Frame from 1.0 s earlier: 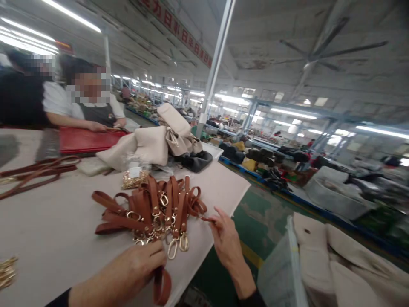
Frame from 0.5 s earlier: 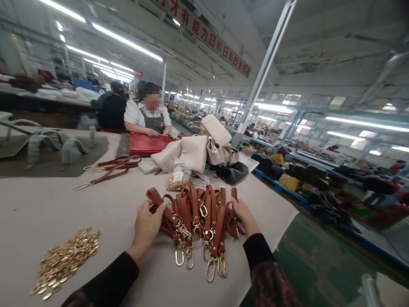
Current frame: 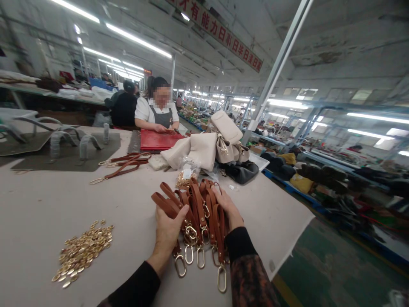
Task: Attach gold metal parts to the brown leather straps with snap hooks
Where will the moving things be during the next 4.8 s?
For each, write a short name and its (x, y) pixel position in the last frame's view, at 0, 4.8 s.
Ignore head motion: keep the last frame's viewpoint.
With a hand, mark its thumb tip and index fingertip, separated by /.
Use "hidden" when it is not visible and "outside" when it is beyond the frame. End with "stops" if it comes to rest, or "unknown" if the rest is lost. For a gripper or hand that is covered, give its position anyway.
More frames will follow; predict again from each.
left hand: (186, 205)/(173, 200) outside
right hand: (212, 186)/(215, 186) (196, 231)/(196, 237)

